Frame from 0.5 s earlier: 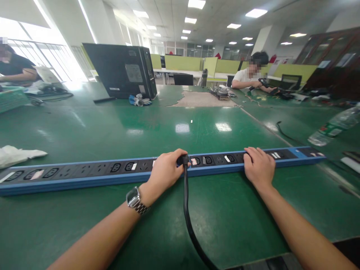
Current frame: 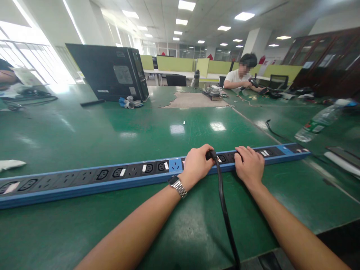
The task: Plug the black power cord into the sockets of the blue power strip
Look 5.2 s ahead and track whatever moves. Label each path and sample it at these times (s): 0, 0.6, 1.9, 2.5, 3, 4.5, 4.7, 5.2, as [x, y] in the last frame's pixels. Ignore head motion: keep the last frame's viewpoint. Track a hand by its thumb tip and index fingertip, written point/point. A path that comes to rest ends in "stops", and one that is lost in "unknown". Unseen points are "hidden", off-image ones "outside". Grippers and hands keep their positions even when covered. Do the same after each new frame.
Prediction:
black power cord: [223, 201] [209, 196] [167, 208] [170, 209] [213, 202] [102, 226] [107, 224] [164, 210]
left hand: [216, 159]/[215, 153] [213, 147]/[208, 139] [178, 162]/[177, 156] [182, 159]/[178, 151] [215, 157]/[212, 152] [134, 173]/[134, 164] [138, 168]/[137, 161] [177, 163]/[174, 157]

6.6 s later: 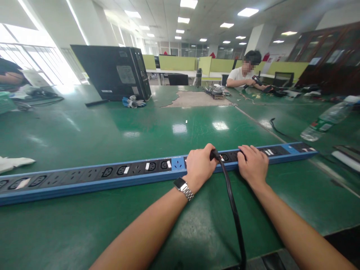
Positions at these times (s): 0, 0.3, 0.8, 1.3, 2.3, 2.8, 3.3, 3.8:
black power cord: [232, 201] [144, 204] [105, 219] [165, 207] [210, 200] [225, 199] [105, 222] [120, 214]
left hand: [220, 158]/[216, 152] [171, 148]/[166, 140] [138, 171]/[137, 164] [181, 161]/[177, 156] [216, 155]/[212, 151] [220, 151]/[216, 146] [136, 169]/[133, 162] [154, 163]/[148, 156]

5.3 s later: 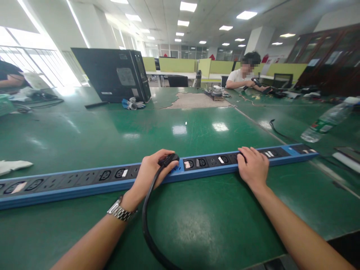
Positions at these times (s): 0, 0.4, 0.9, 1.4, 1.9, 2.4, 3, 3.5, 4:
black power cord: [145, 208] [167, 211] [210, 203] [237, 203] [96, 229] [110, 217] [180, 210] [209, 205] [229, 206]
left hand: [178, 161]/[175, 155] [179, 165]/[174, 159] [215, 158]/[209, 153] [221, 158]/[216, 153] [132, 168]/[129, 163] [146, 164]/[141, 156] [181, 162]/[177, 156] [212, 158]/[206, 154] [218, 161]/[213, 155]

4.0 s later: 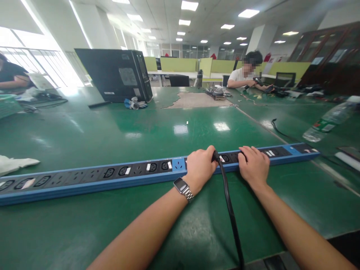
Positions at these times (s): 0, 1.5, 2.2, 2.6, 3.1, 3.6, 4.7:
black power cord: [229, 204] [175, 208] [197, 203] [243, 200] [233, 202] [239, 203] [111, 219]
left hand: [219, 160]/[214, 154] [180, 161]/[176, 156] [205, 159]/[200, 152] [219, 159]/[215, 153] [218, 159]/[215, 153] [218, 161]/[220, 157] [140, 168]/[140, 164]

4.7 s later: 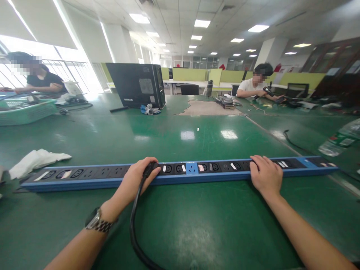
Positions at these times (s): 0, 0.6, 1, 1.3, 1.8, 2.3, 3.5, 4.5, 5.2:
black power cord: [133, 211] [175, 206] [182, 209] [188, 203] [228, 210] [164, 206] [178, 206] [227, 208] [237, 202]
left hand: [159, 169]/[158, 165] [199, 164]/[198, 162] [198, 169]/[198, 166] [206, 161]/[207, 152] [232, 166]/[230, 162] [185, 154]/[184, 149] [195, 164]/[194, 161] [232, 165]/[228, 162] [234, 153]/[231, 145]

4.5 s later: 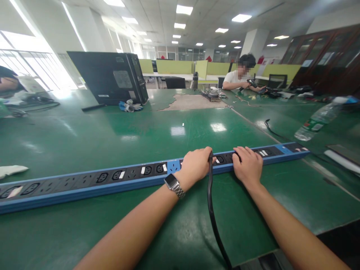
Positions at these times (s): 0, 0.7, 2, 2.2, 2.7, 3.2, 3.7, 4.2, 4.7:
black power cord: [210, 204] [218, 198] [157, 211] [174, 212] [198, 203] [234, 202] [102, 220] [84, 229] [124, 212]
left hand: [214, 160]/[211, 157] [215, 148]/[212, 140] [173, 167]/[173, 160] [176, 167]/[178, 160] [205, 157]/[204, 151] [212, 162]/[213, 156] [136, 159]/[131, 152] [126, 176]/[126, 166] [151, 164]/[149, 154]

